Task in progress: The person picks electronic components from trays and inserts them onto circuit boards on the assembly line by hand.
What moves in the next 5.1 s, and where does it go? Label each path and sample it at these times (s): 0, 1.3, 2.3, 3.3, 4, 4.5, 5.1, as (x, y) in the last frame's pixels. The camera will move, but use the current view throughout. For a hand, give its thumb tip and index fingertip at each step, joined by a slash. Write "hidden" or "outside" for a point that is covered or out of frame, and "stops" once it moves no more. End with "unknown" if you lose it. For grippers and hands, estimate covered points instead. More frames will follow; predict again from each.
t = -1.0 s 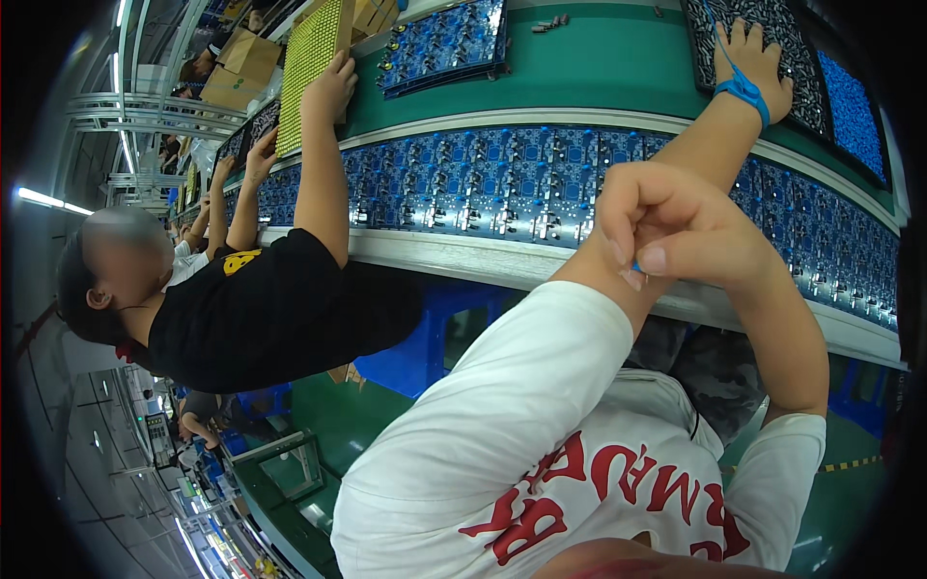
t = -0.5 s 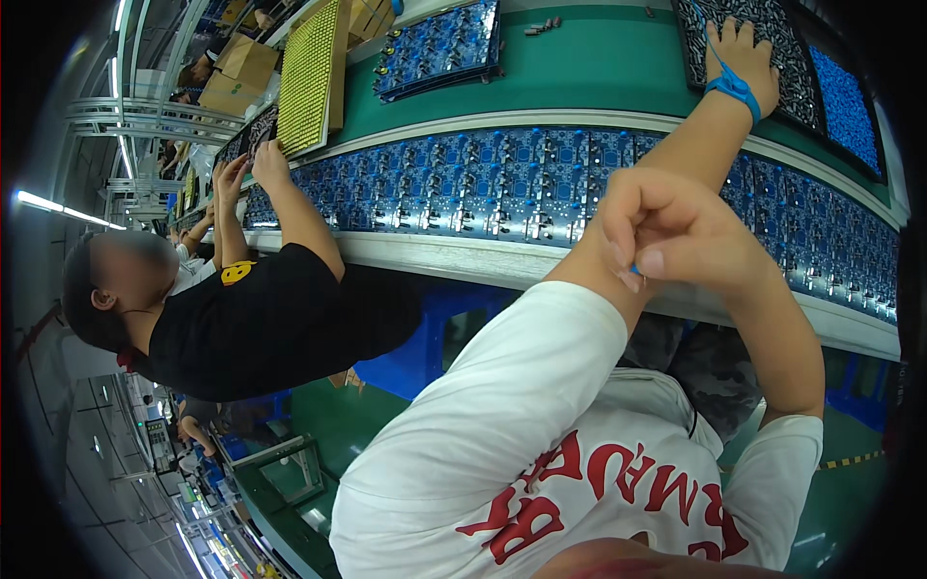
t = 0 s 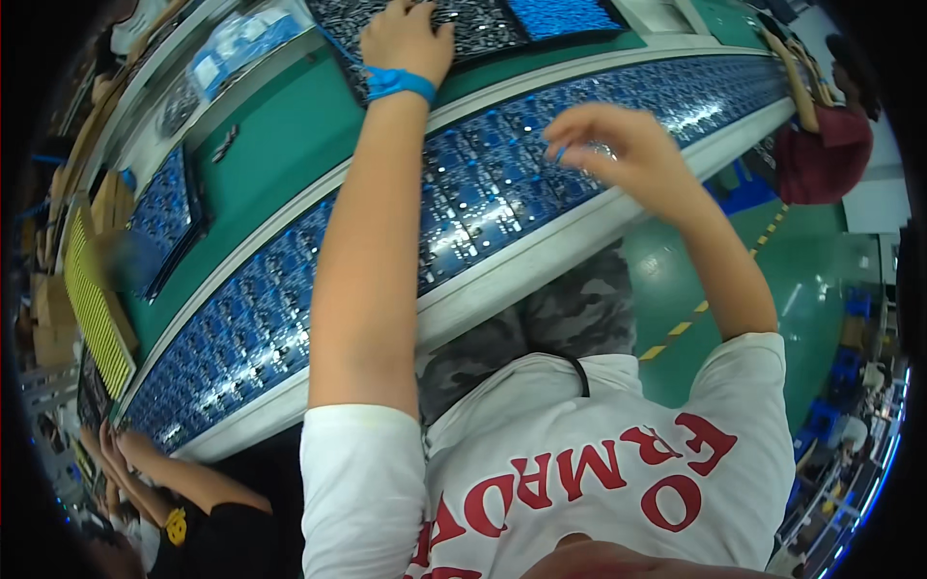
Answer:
left hand: (448, 27)/(427, 9) (435, 15)/(430, 12) (463, 148)/(469, 137) (506, 158)/(517, 157) (504, 165)/(520, 164) (488, 167)/(509, 138) (525, 199)/(557, 184)
right hand: (563, 164)/(545, 147) (543, 118)/(537, 114) (508, 90)/(506, 88) (517, 1)/outside (546, 50)/(532, 41) (581, 117)/(576, 108) (576, 128)/(570, 118)

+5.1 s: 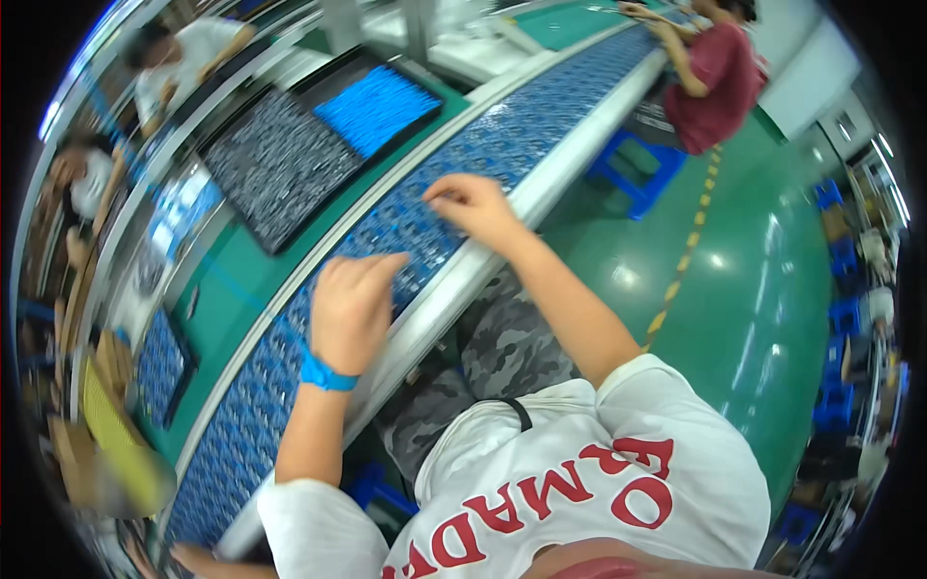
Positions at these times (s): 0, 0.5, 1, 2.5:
left hand: (388, 282)/(403, 263) (398, 456)/(387, 447) (403, 378)/(372, 367) (440, 443)/(439, 437)
right hand: (433, 205)/(427, 199) (466, 173)/(456, 163) (468, 181)/(455, 170) (394, 340)/(387, 334)

